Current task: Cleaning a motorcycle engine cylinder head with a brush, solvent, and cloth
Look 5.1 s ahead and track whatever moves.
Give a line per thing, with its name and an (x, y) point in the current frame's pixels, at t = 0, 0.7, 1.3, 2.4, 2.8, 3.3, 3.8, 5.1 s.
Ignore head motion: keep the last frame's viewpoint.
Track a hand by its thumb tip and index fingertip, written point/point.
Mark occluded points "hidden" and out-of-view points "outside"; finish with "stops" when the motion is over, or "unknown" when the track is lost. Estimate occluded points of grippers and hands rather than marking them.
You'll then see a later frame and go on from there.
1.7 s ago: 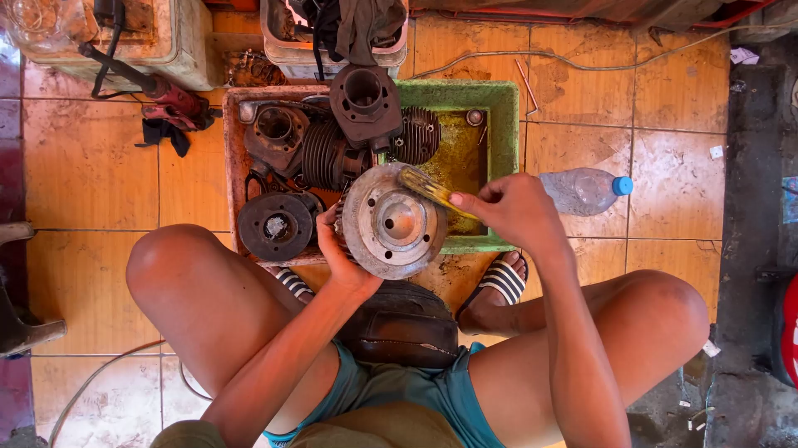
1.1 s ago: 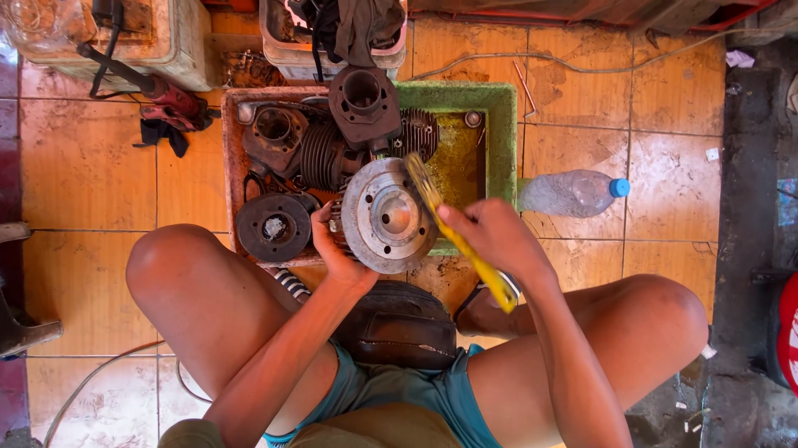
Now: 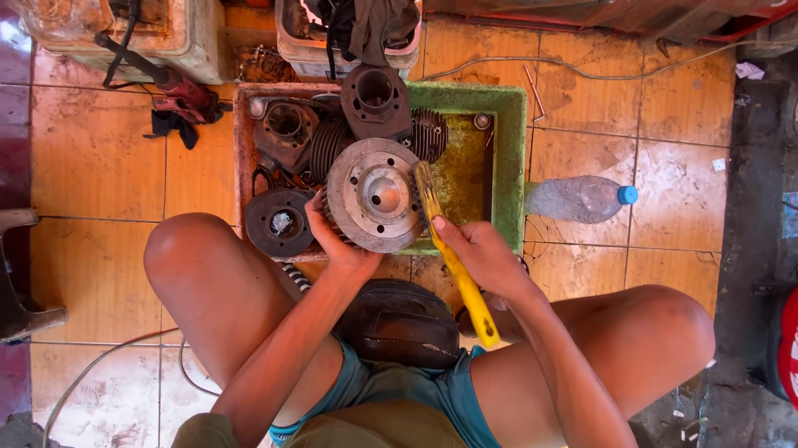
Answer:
round silver finned cylinder head: (378, 195) (395, 220) (396, 218) (409, 227) (410, 232) (405, 246) (426, 225) (390, 217)
yellow-handled wire brush: (456, 259) (447, 209) hidden (463, 225) stops
left hand: (317, 189)/(339, 184) (337, 205)/(362, 197) (341, 204)/(365, 196) (368, 192)/(381, 212) (375, 207)/(392, 215) (372, 216)/(388, 220) (371, 196)/(370, 192) (374, 205)/(358, 200)
right hand: (440, 224)/(453, 265) (443, 223)/(446, 218) (410, 250)/(421, 229) (404, 267)/(413, 229) (401, 275)/(413, 236) (421, 243)/(430, 223) (431, 221)/(438, 216) (388, 221)/(407, 201)

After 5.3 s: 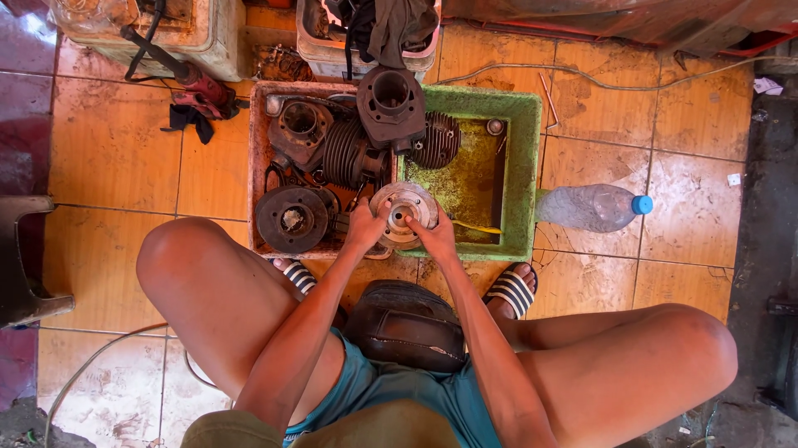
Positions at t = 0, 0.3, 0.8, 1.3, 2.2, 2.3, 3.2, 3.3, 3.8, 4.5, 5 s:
round silver finned cylinder head: (403, 214) (403, 215) (395, 214) (402, 216) (453, 212) (470, 205) (518, 195) (513, 186) (434, 190) (422, 189) (422, 189)
clear plastic bottle with blue cap: (592, 208) (592, 208) (592, 208) (592, 208) (592, 208) (592, 208) (622, 185) (641, 165) (530, 162) (553, 116) (515, 169)
left hand: (397, 205)/(377, 202) (401, 216)/(370, 200) (398, 211)/(375, 198) (407, 213)/(386, 200) (452, 217)/(443, 208) (469, 207)/(462, 201) (514, 197)/(505, 192) (508, 189)/(497, 182) (440, 192)/(415, 180) (426, 190)/(397, 184) (424, 187)/(387, 185)
right hand: (401, 221)/(423, 201) (402, 220)/(427, 199) (402, 215)/(431, 194) (408, 217)/(425, 205) (526, 231)/(543, 230) (543, 224)/(589, 241) (602, 193)/(616, 197) (611, 173)/(649, 169) (538, 176)/(542, 137) (536, 122)/(576, 87) (531, 183)/(512, 151)

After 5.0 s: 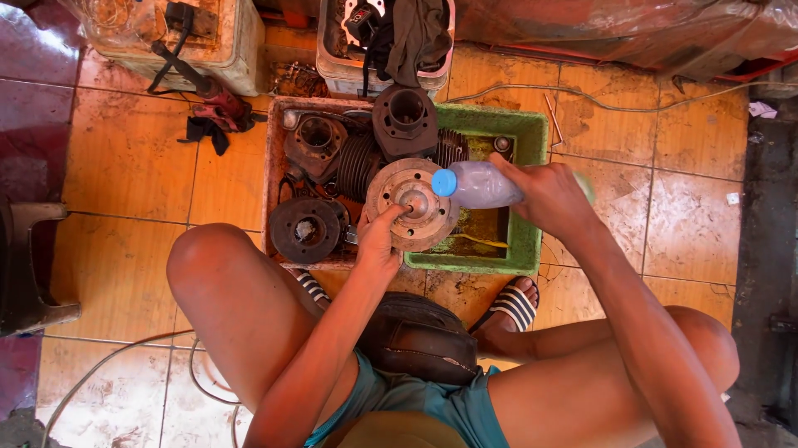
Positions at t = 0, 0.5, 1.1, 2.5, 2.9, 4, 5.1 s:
round silver finned cylinder head: (413, 204) (424, 210) (427, 210) (427, 208) (426, 204) (430, 211) (421, 204)
clear plastic bottle with blue cap: (505, 185) (566, 193) (574, 183) (579, 189) (595, 194) (597, 205) (609, 200)
left hand: (414, 202)/(378, 200) (422, 215)/(391, 208) (418, 225)/(395, 210) (415, 193)/(397, 200) (412, 196)/(393, 204) (424, 222)/(402, 208) (421, 207)/(397, 193)
right hand: (521, 200)/(501, 168) (535, 193)/(503, 173) (528, 188)/(503, 173) (521, 190)/(503, 179) (528, 197)/(514, 190) (537, 199)/(524, 197) (559, 191)/(545, 184)

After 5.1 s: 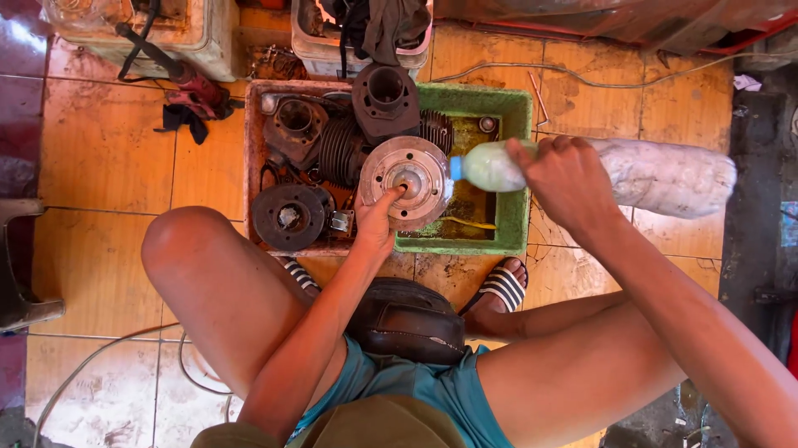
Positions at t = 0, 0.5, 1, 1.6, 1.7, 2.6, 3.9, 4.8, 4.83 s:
round silver finned cylinder head: (405, 184) (425, 212) (428, 227) (419, 213) (416, 207) (526, 180) (515, 184) (384, 164) (382, 157)
clear plastic bottle with blue cap: (592, 172) (576, 154) (558, 177) (576, 193) (581, 203) (622, 175) (579, 202) stops
left hand: (405, 187)/(381, 174) (422, 217)/(399, 188) (427, 221)/(403, 196) (416, 215)/(387, 200) (411, 219)/(387, 208) (528, 181)/(507, 172) (516, 185)/(499, 175) (378, 163)/(368, 166) (378, 160)/(367, 164)
right hand: (542, 164)/(528, 158) (508, 166)/(494, 161) (486, 185)/(477, 182) (508, 191)/(502, 191) (515, 201)/(505, 194) (609, 192)/(627, 187) (566, 242)/(591, 203) (413, 83)/(401, 106) (410, 76)/(401, 96)

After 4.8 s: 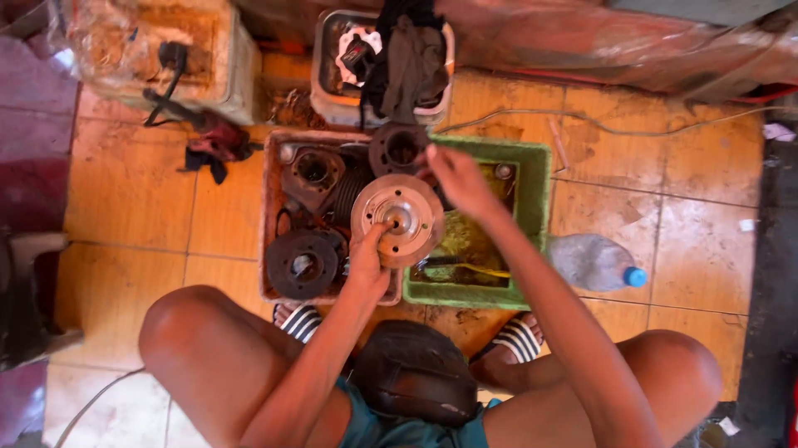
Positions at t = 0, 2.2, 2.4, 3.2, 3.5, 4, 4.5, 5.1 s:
round silver finned cylinder head: (397, 220) (340, 209) (342, 210) (353, 216) (359, 224) (364, 229) (378, 236) (379, 235)
brown and black cloth: (409, 60) hidden hidden (640, 158) (499, 229) (451, 191) (453, 202) (461, 192)
left hand: (393, 226)/(383, 224) (340, 219)/(331, 209) (341, 218)/(330, 208) (350, 220)/(344, 214) (357, 229)/(346, 221) (361, 234)/(353, 228) (373, 237)/(361, 230) (375, 235)/(366, 230)

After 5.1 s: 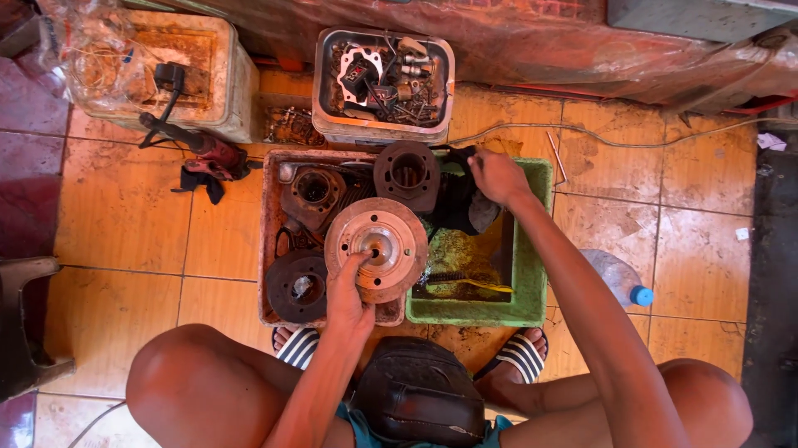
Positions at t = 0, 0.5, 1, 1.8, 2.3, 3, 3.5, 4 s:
brown and black cloth: (461, 197) (500, 206) (603, 229) (452, 432) (423, 308) (439, 276) (447, 281) (456, 278)
left hand: (372, 251)/(362, 243) (375, 248)/(362, 240) (384, 255)/(376, 245) (443, 288)/(424, 257) (424, 287)/(406, 260) (384, 272)/(369, 252) (387, 281)/(371, 256) (400, 284)/(378, 250)
right hand: (469, 159)/(474, 161) (518, 170)/(519, 173) (688, 163)/(662, 156) outside/(391, 346) (505, 323)/(488, 316) (489, 305)/(517, 268) (490, 290)/(496, 274) (499, 277)/(504, 276)

